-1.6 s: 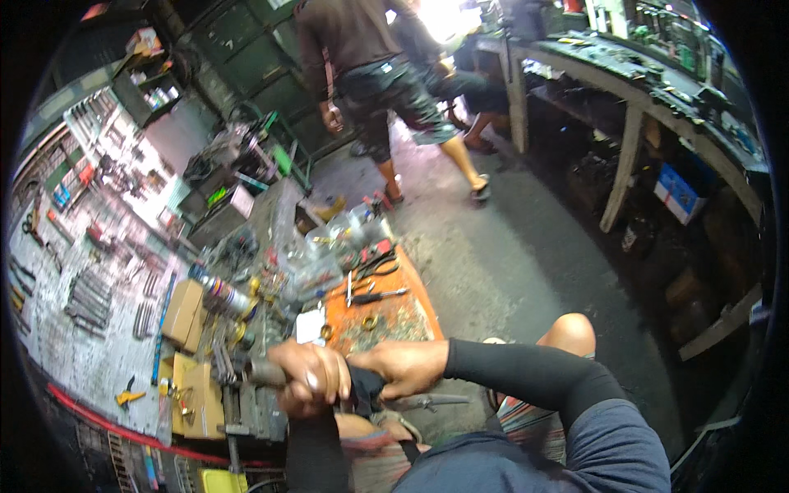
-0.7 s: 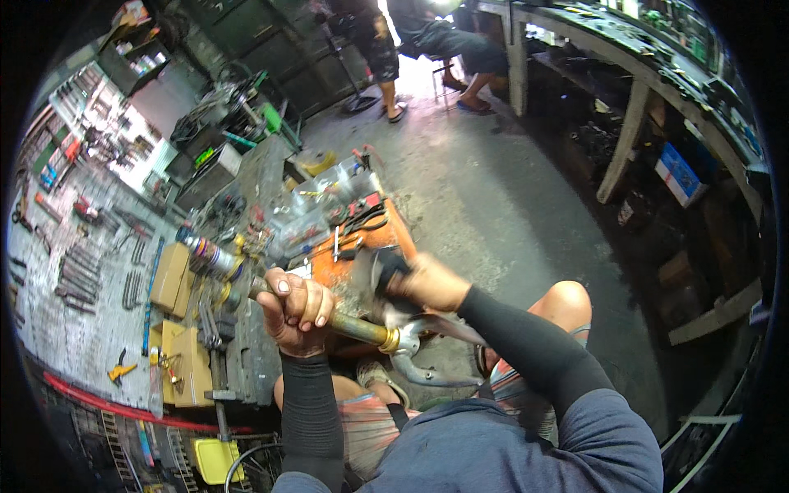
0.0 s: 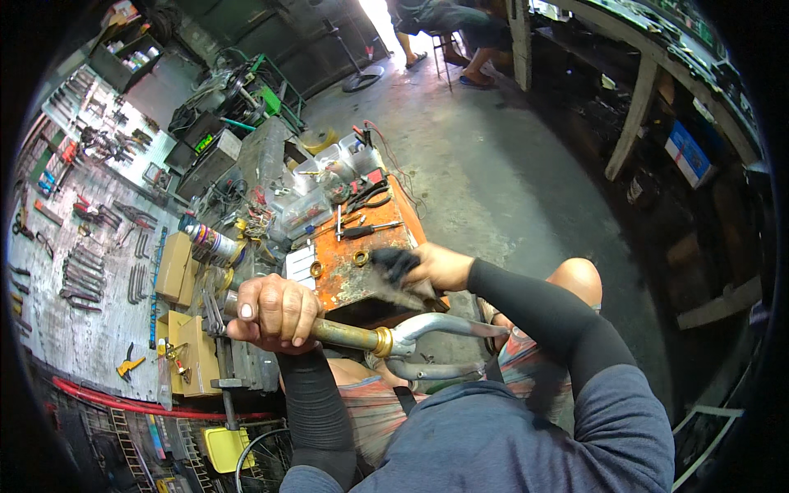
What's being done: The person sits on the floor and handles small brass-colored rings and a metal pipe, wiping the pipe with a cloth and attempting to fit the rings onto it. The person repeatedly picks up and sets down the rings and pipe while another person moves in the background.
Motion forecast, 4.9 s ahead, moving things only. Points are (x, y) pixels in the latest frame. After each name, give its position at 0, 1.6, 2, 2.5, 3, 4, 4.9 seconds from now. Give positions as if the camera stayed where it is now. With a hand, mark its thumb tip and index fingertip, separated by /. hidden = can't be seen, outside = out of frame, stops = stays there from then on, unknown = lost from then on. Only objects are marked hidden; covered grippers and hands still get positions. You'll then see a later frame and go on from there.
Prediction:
metal bicycle fork with pipe stem: (380, 341) (364, 321) (346, 326) (312, 322) (323, 333) (322, 326) (317, 318)
black cloth: (394, 264) (351, 301) (299, 303) (247, 294) (207, 297) (276, 310) (236, 277)
left hand: (231, 329)/(246, 318) (380, 299)/(357, 270) (299, 318)/(317, 298) (242, 276)/(238, 273) (203, 281)/(203, 278) (290, 295)/(270, 286) (253, 260)/(245, 256)
right hand: (400, 285)/(395, 279) (359, 322)/(326, 270) (390, 342)/(384, 300) (369, 344)/(372, 321) (377, 349)/(382, 331) (367, 341)/(376, 327) (372, 332)/(375, 321)

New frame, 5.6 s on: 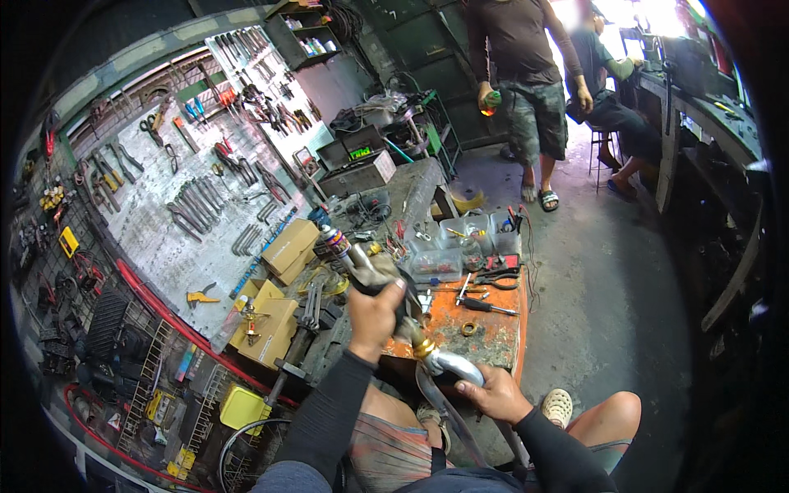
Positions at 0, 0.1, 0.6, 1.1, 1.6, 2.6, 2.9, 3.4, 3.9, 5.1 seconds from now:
metal bicycle fork with pipe stem: (423, 350) (417, 350) (432, 350) (448, 337) (436, 344) (457, 417) (453, 412) (450, 409) (434, 396) (447, 416)
black cloth: (386, 283) (371, 271) (313, 265) (430, 291) (363, 237) (448, 430) (448, 429) (443, 424) (420, 407) (434, 432)
left hand: (399, 285)/(394, 277) (383, 267)/(373, 255) (309, 244)/(329, 244) (445, 279)/(428, 264) (349, 207)/(360, 211) (460, 424)/(458, 400) (458, 418)/(455, 395) (451, 409)/(447, 386) (427, 392)/(412, 364) (445, 417)/(439, 398)
right hand: (453, 386)/(460, 376) (452, 387)/(459, 375) (469, 381)/(473, 374) (480, 369)/(482, 374) (470, 378)/(471, 374) (463, 431)/(463, 413) (460, 429)/(462, 411) (459, 429)/(462, 414) (460, 416)/(462, 395) (468, 431)/(470, 419)

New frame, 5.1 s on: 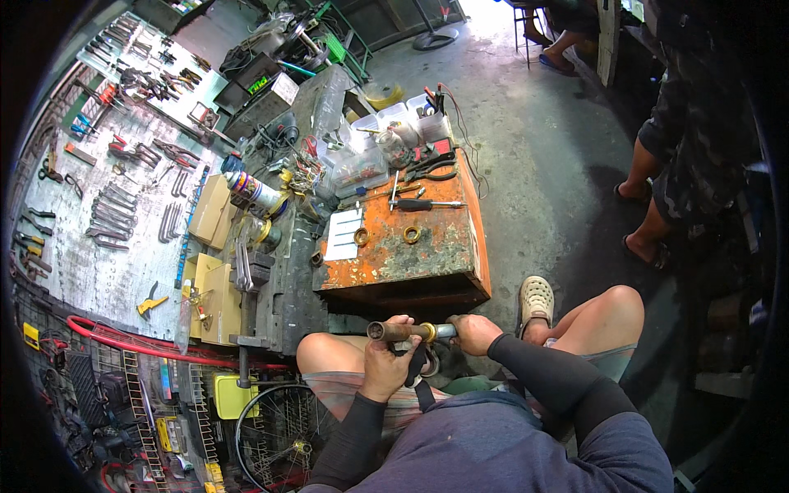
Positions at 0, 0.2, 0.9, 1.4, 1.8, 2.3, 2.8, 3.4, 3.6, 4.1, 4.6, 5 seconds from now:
metal bicycle fork with pipe stem: (423, 332) (424, 332) (424, 329) (428, 329) (440, 335) (468, 341) (467, 341) (453, 338) (451, 337) stops
black cloth: (413, 357) (414, 357) (414, 354) (418, 357) (413, 354) (441, 356) (443, 356) (432, 356) (429, 356) stops
left hand: (419, 337)/(406, 317) (419, 338)/(407, 318) (419, 337)/(408, 316) (424, 339)/(413, 319) (441, 345)/(432, 325) (450, 349)/(447, 329) (450, 352)/(449, 330) (447, 350)/(444, 331) stops
right hand: (452, 340)/(450, 326) (452, 341)/(450, 327) (452, 338)/(451, 325) (453, 338)/(453, 327) (455, 340)/(454, 326) (469, 339)/(463, 324) (467, 337)/(459, 322) stops

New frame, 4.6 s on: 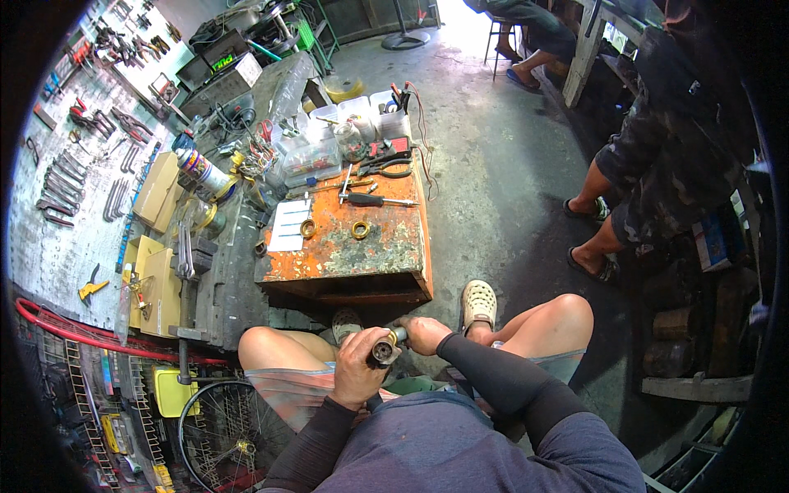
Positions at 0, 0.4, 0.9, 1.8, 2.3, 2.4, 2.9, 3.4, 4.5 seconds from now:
metal bicycle fork with pipe stem: (392, 339) (392, 338) (390, 338) (373, 325) (371, 323) (370, 323) (357, 325) (344, 321) (454, 282)
black cloth: (371, 359) (371, 359) (369, 360) (360, 355) (356, 354) (355, 353) (336, 352) (317, 344) (336, 305)
left hand: (397, 353)/(386, 333) (397, 354)/(386, 332) (398, 353)/(383, 331) (359, 331)/(345, 312) (350, 327)/(339, 310) (349, 326)/(338, 310) (325, 326)/(311, 309) (302, 321)/(288, 307) (353, 288)/(334, 274)
right hand: (406, 342)/(398, 325) (406, 340)/(398, 325) (406, 339)/(397, 325) (395, 343)/(396, 331) (392, 343)/(395, 332) (392, 345)/(394, 334) (398, 344)/(388, 326) (408, 305)/(413, 303) (448, 285)/(445, 268)

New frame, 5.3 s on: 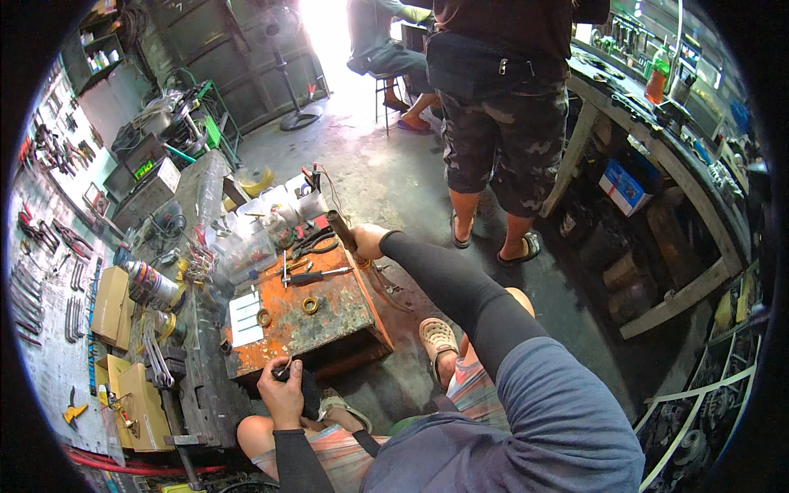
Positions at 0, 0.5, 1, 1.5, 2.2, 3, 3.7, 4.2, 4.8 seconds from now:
black cloth: (298, 382) (314, 377) (315, 377) (383, 355) (401, 368) (355, 362) (260, 352) (231, 360) (231, 360)
left hand: (299, 361)/(288, 362) (314, 353)/(303, 353) (309, 354)/(300, 351) (416, 380)/(374, 328) (429, 386)/(397, 332) (360, 366)/(340, 342) (265, 370)/(247, 352) (268, 326)/(241, 310) (280, 315)/(269, 306)
right hand: (356, 258)/(354, 247) (350, 258)/(347, 250) (360, 259)/(357, 236) (369, 351)/(357, 347) (392, 339)/(385, 347) (392, 354)/(375, 364) (382, 401)/(370, 390) (390, 394)/(383, 379) (390, 398)/(383, 378)

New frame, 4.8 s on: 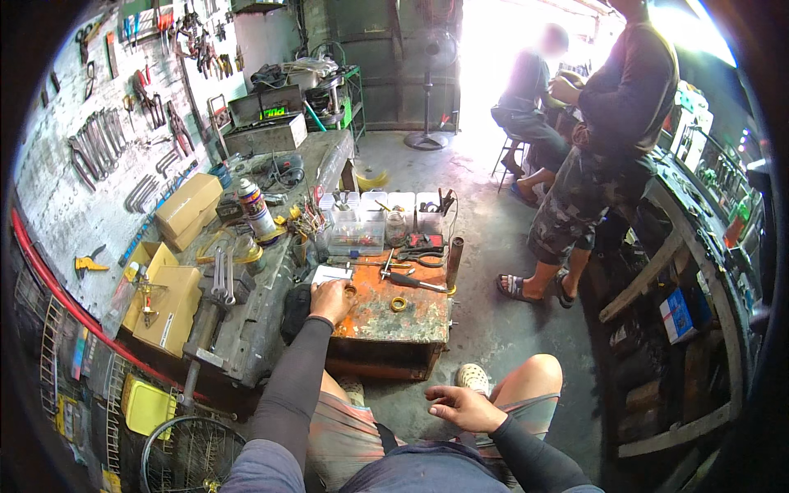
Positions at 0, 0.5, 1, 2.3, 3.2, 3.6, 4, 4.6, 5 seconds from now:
brass ring cup: (349, 291) (337, 276) (336, 267) (317, 262) stops
brass ring: (398, 303) (398, 303) (397, 305) (403, 306) (354, 271) stops
left hand: (356, 300)/(348, 287) (347, 280)/(340, 273) (342, 280)/(338, 271) (326, 269)/(320, 260) stops
right hand: (429, 410)/(427, 392) (418, 331)/(416, 316) (399, 316)/(401, 301) (405, 314)/(408, 301) (382, 265)/(383, 260) (435, 318)/(432, 311) (399, 327)/(395, 309) (390, 322)/(398, 294) (378, 321)/(387, 293)

